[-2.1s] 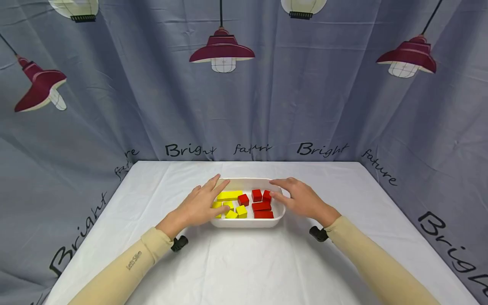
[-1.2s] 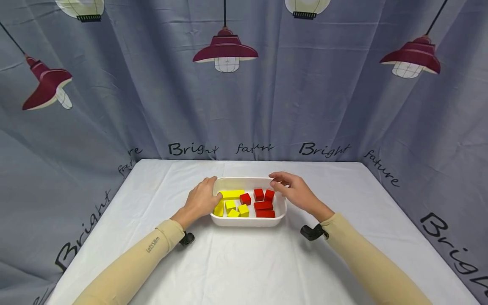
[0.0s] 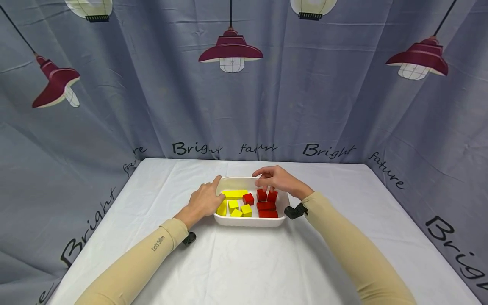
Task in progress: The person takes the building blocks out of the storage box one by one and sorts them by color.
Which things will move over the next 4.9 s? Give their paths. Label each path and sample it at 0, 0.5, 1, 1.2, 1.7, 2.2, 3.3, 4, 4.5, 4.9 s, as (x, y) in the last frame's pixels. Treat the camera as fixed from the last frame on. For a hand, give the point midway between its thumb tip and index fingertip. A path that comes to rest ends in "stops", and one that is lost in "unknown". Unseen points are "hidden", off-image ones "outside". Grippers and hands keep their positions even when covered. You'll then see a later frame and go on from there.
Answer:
red cube block: (272, 197) (272, 197) (272, 197) (271, 197) (268, 198) (266, 198) (262, 199) (260, 197) stops
red cube block: (262, 195) (262, 195) (262, 195) (262, 195) (262, 194) (259, 195) (253, 193) stops
long red block: (266, 206) (266, 206) (266, 206) (266, 206) (266, 206) (259, 208) (254, 209) stops
right hand: (260, 181) (264, 187) (264, 192) (263, 194) (263, 195) (262, 191) (265, 193) (264, 195) stops

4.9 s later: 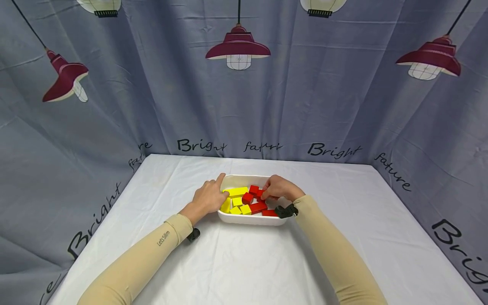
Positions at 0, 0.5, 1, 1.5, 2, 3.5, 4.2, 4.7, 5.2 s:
red cube block: (261, 194) (261, 194) (263, 191) (270, 184) (282, 177) (296, 182) (294, 182) stops
right hand: (268, 197) (268, 196) (270, 192) (277, 185) (289, 178) (304, 181) (301, 180) stops

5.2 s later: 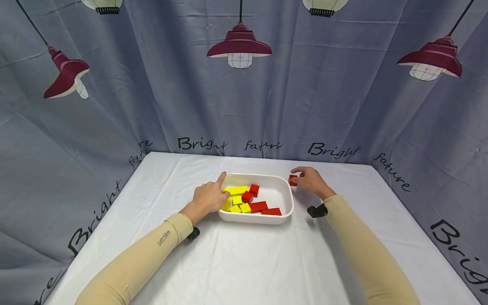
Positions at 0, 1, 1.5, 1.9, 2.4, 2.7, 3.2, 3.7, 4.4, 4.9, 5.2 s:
right hand: (298, 177) (290, 181) (284, 186) (277, 191) (269, 190) (266, 188) (263, 186) (263, 187) (263, 191) stops

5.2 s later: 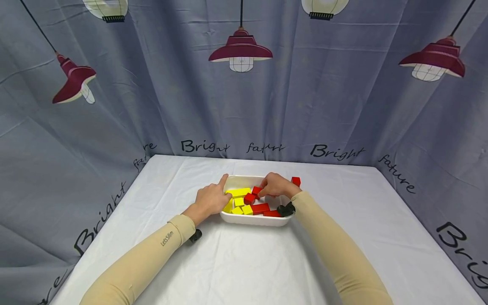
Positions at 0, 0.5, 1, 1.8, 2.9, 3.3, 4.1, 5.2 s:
red cube block: (257, 192) (258, 191) (261, 186) (282, 178) (304, 175) (308, 178) (307, 184) (306, 183)
right hand: (264, 195) (266, 193) (270, 188) (290, 179) (314, 176) (318, 178) stops

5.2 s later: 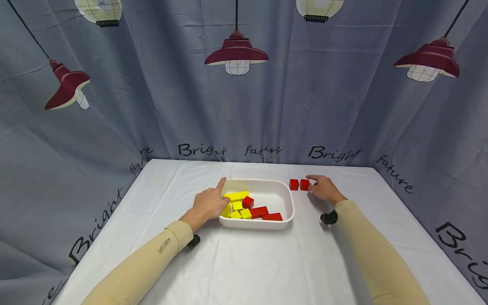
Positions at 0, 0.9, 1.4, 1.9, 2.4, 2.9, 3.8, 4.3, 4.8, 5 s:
right hand: (315, 182) (310, 180) (305, 182) (297, 190) (287, 197) (276, 199) (269, 204) (271, 211) (269, 208) (268, 205)

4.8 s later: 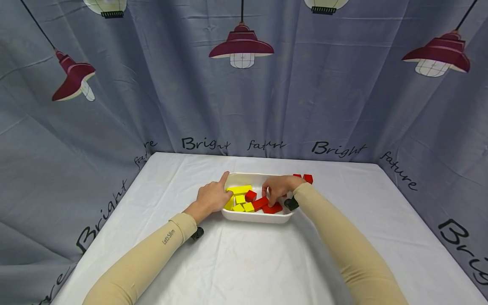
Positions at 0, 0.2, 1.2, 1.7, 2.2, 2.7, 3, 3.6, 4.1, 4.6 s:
long red block: (272, 208) (269, 205) (264, 202) (264, 202) (265, 202) (265, 202) (267, 199) (272, 187) (287, 179) (301, 178)
right hand: (272, 203) (271, 200) (273, 198) (273, 199) (273, 200) (274, 200) (276, 198) (283, 188) (296, 180) (311, 179)

